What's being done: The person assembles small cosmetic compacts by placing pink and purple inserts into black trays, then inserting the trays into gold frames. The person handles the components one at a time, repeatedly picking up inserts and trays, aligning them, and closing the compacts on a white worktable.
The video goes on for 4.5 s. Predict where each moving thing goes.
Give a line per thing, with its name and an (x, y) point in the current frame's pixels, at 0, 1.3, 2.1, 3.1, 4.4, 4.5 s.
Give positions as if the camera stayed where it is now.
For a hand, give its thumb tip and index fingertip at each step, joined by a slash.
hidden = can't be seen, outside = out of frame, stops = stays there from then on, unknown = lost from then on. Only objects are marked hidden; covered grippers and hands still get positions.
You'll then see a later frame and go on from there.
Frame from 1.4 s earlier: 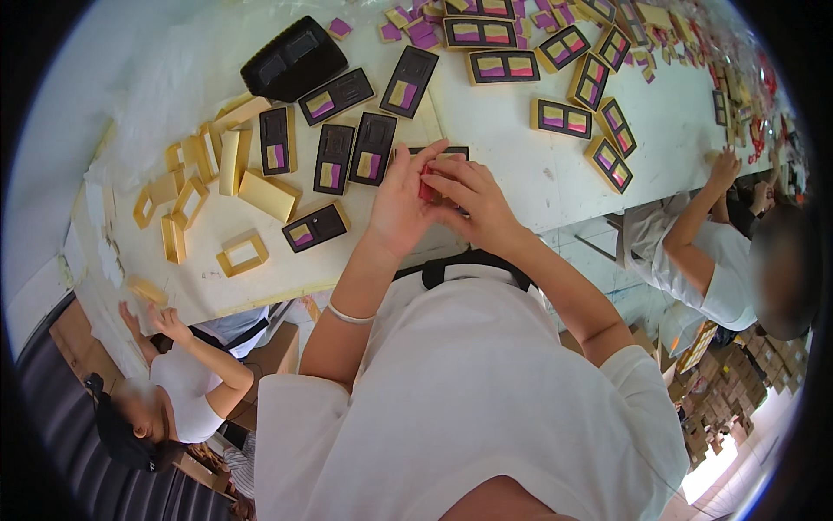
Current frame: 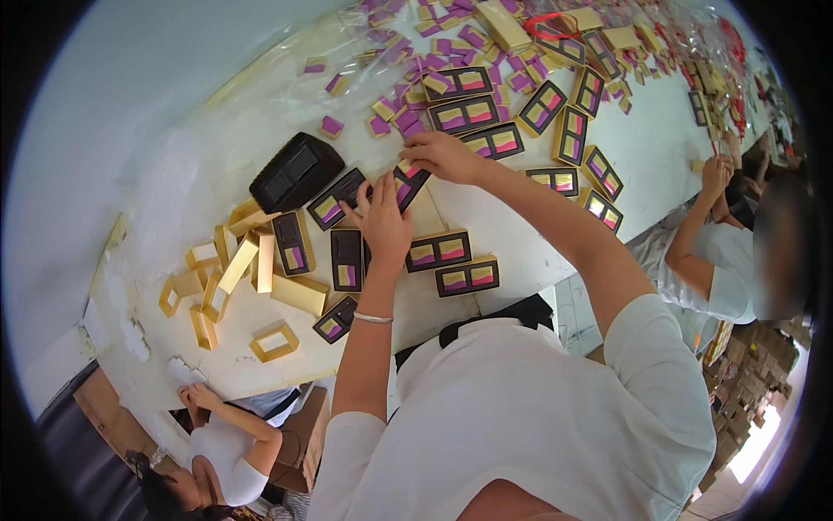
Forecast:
gold box with black tray and inserts: (406, 184) (509, 171) hidden hidden hidden hidden
gold box with black tray and inserts: (437, 250) (437, 250) (437, 250) (437, 250) (509, 186) (518, 181)
gold box with black tray and inserts: (467, 276) (467, 276) (467, 276) hidden (544, 218) (553, 212)
gold box with black tray and inserts: (492, 142) (566, 130) hidden hidden hidden hidden
left hand: (403, 210)/(390, 175) (496, 193)/(495, 152) (621, 211)/(616, 188) (502, 166)/(502, 159) (543, 221)/(526, 187) (549, 215)/(532, 181)
right hand: (417, 168)/(402, 155) (513, 168)/(502, 145) (616, 36)/(614, 31) outside (599, 227)/(591, 208) (604, 227)/(596, 208)

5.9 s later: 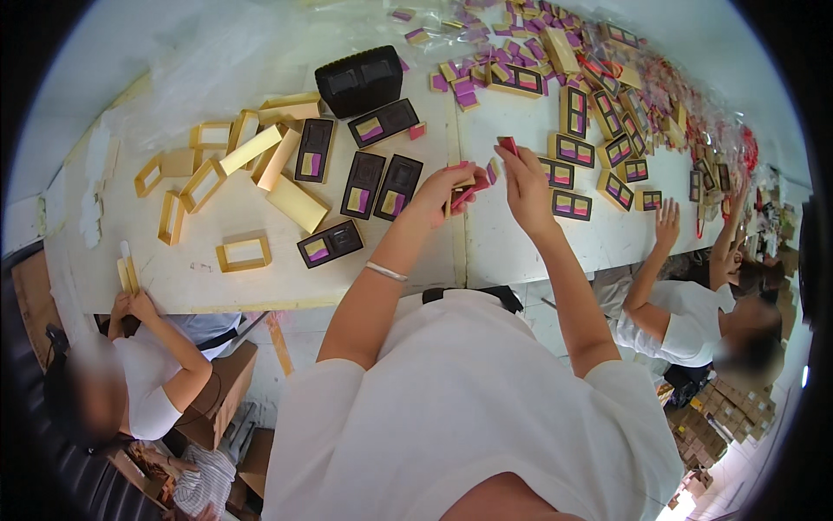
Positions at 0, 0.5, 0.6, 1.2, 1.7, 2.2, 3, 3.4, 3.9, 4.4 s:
handful of pink and gold inserts: (466, 190) (414, 183) (407, 183) (341, 139) (357, 136) (366, 177) (343, 205) (356, 204) (357, 216) (365, 213)
pink and gold insert: hidden (446, 167) (437, 166) (387, 120) (399, 120) stops
pink and gold insert: hidden hidden hidden hidden hidden (389, 158) (405, 176) hidden hidden hidden
pink and gold insert: hidden hidden hidden hidden hidden hidden hidden hidden (355, 201) (385, 192)
purple and gold insert: (508, 146) (492, 143) stops
left hand: (469, 160)/(482, 172) (435, 170)/(434, 176) (426, 168)/(425, 175) (352, 137)/(343, 134) (362, 135)/(351, 125) (373, 149)/(386, 142) (352, 191)/(357, 193) (365, 182)/(375, 185) (342, 177)/(378, 190) (379, 203)/(382, 205)
right hand: (504, 163)/(498, 145) (462, 179)/(456, 147) (450, 178)/(444, 148) (391, 133)/(391, 125) (403, 124)/(405, 118) (406, 164)/(400, 157) (410, 181)/(407, 177) (412, 183)/(410, 181) (401, 180)/(405, 175) (395, 186)/(385, 172)

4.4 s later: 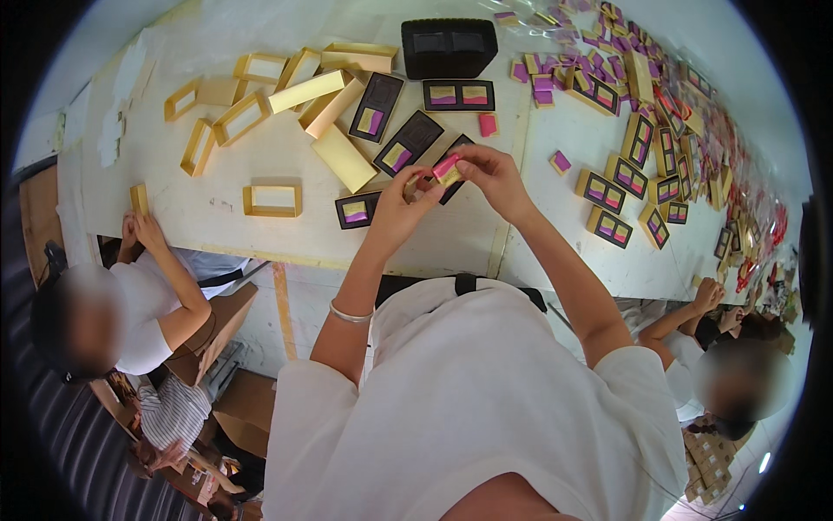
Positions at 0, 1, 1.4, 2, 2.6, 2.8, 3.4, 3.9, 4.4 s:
gold box with black tray and inserts: (376, 107) (376, 107) (376, 107) (376, 107) (386, 126) (446, 173) (475, 176) stops
gold box with black tray and inserts: (409, 143) (415, 146) (440, 152) (550, 163) stops
gold box with black tray and inserts: (456, 169) (456, 169) (460, 184) (568, 193) stops
handful of pink and gold inserts: (419, 186) hidden hidden (421, 177) (401, 183) (394, 185) (377, 190) (386, 222) (389, 233)
pink and gold insert: (446, 171) (420, 139) (477, 143) (563, 157) stops
pink and gold insert: hidden hidden hidden (429, 166) (447, 147) (455, 178) (473, 166) (500, 155) (500, 155)
left hand: (438, 181)/(437, 182) (418, 177)/(396, 139) (441, 177)/(426, 142) (418, 128)/(452, 136) (387, 158)/(364, 126) (430, 198)/(424, 161) (395, 141)/(401, 140) (370, 186)/(388, 190) (402, 222)/(401, 226)
right hand: (456, 166)/(448, 148) (428, 150)/(420, 137) (457, 153)/(443, 138) (462, 181)/(456, 146) (448, 153)/(453, 135) (462, 187)/(471, 173) (469, 188)/(474, 181) (396, 235)/(396, 200) (410, 223)/(404, 202)

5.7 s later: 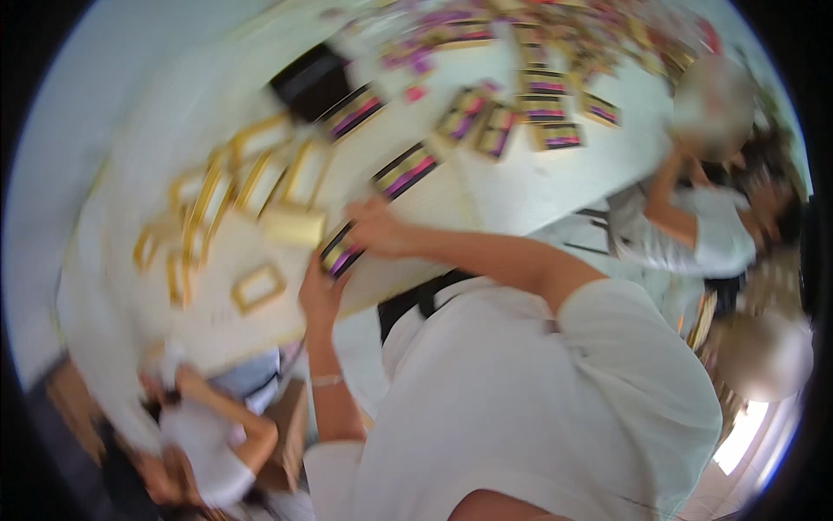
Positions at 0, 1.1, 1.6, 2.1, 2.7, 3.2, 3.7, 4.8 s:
gold box with black tray and inserts: (405, 171) (405, 171) (405, 171) (405, 171) (405, 171) (572, 49) (562, 51) (562, 51)
gold box with black tray and inserts: (353, 113) (353, 113) (353, 113) (353, 113) (353, 113) (353, 113) (353, 113) (516, 171)
gold box with black tray and inserts: (496, 132) (548, 127) (596, 104) (628, 110) stops
gold box with black tray and inserts: (344, 249) (499, 131) (576, 87) (603, 89) stops
gold box with black tray and inserts: (463, 31) (463, 31) (463, 31) (463, 31) (463, 31) (463, 31) (448, 48) (580, 87)
pink and gold insert: hidden (523, 125) (590, 86) (612, 92) (612, 92) (612, 92) hidden hidden
left hand: (346, 275)/(317, 248) (462, 161)/(441, 105) (544, 112)/(510, 67) (528, 106)/(515, 114) (460, 87)/(433, 59) (445, 89)/(433, 63) (474, 116)/(455, 101) (493, 195)/(482, 169)
right hand: (359, 247)/(360, 244) (522, 149)/(534, 107) (578, 121)/(588, 90) (560, 145)/(549, 127) (563, 20)/(567, 8) (532, 79)/(530, 53) (450, 77)/(429, 44) (527, 184)/(510, 154)

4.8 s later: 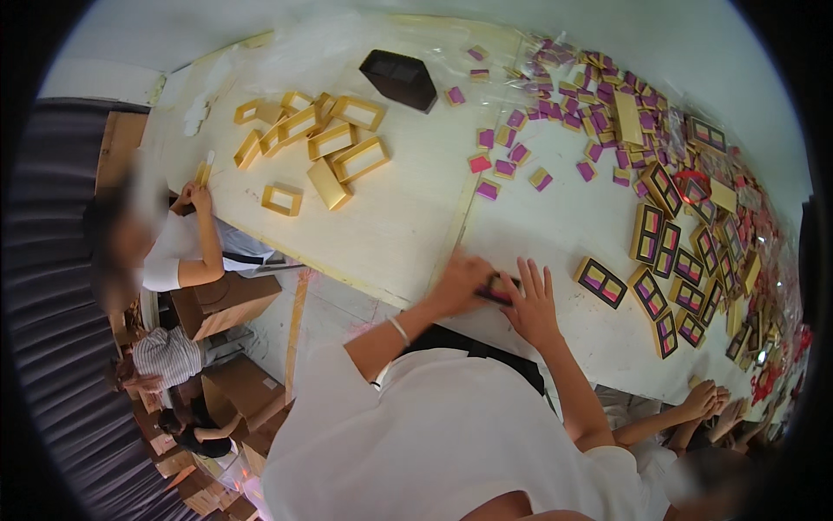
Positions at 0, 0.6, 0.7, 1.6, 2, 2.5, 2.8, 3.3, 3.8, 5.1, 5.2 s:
gold box with black tray and inserts: (498, 288) (603, 246) stops
gold cardboard box: (328, 184) (322, 184) (322, 186) (365, 233) stops
gold cardboard box: (357, 112) (357, 112) (357, 112) (357, 112) (357, 112) (357, 112) (359, 125) (379, 128) (388, 133) (447, 178) (447, 178)
gold cardboard box: (331, 141) (331, 141) (331, 141) (355, 168) (374, 175) (341, 147) stops
black plastic tray: hidden hidden hidden (399, 69) (388, 61) (397, 151) (406, 133) (400, 139) (399, 140) (452, 179) (452, 179)
left hand: (481, 291)/(488, 265) (360, 198)/(329, 178) (351, 207)/(330, 184) (382, 190)/(372, 162) (423, 174)/(424, 153) (398, 175)/(409, 135) (396, 160)/(398, 122) (401, 165)/(413, 133) (397, 166)/(413, 135) (377, 184)/(385, 152) (377, 183)/(385, 151)
right hand: (511, 307)/(512, 272) (494, 235)/(502, 201) (432, 215)/(433, 179) (415, 92)/(418, 74) (410, 87)/(414, 78) (419, 151)/(421, 137) (437, 157)/(430, 125) (440, 172)/(425, 149) (440, 172)/(430, 157) (425, 98)/(426, 90) (420, 91)/(424, 89)

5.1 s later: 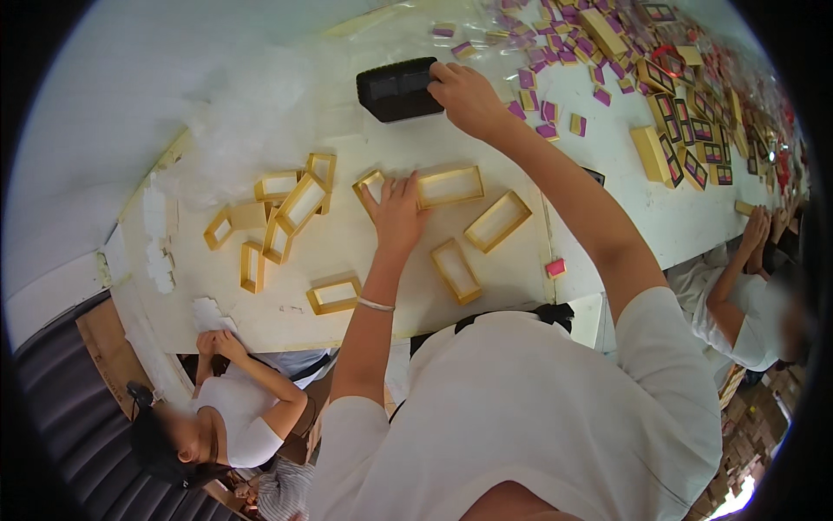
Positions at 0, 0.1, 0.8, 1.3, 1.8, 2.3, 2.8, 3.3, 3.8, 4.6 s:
gold cardboard box: (592, 178) (592, 178) (592, 178) (592, 178) (592, 178) (616, 178) (630, 181) stops
gold cardboard box: (449, 186) (449, 186) (460, 187) (464, 183) (463, 175) (553, 175) (563, 153) stops
gold cardboard box: (497, 221) (497, 221) (497, 221) (497, 221) (497, 221) (497, 221) (469, 191) (467, 197) (483, 200) (476, 193)
black plastic tray: (594, 177) (594, 177) (594, 177) (594, 177) (594, 177) (617, 178) (633, 182) stops
black plastic tray: (398, 81) (397, 80) (469, 182) (465, 180) (462, 174) (552, 178) (565, 153) stops
black plastic tray: hidden hidden hidden hidden hidden hidden (401, 83) (496, 183) (485, 197) (476, 191)
left hand: (425, 213)/(415, 176) (425, 211)/(415, 175) (444, 205)/(438, 168) (443, 203)/(437, 167) (445, 202)/(433, 166) (487, 242)/(476, 194) (454, 214)/(446, 176) (455, 215)/(446, 178) (463, 215)/(462, 175) (458, 208)/(458, 175)
right hand: (438, 97)/(435, 88) (435, 92)/(437, 87) (487, 166)/(483, 161) (498, 177)/(483, 166) (487, 189)/(483, 176) (559, 195)/(563, 179) (442, 102)/(445, 93) (520, 185)/(510, 163) (504, 195)/(495, 181) (512, 200)/(497, 187)

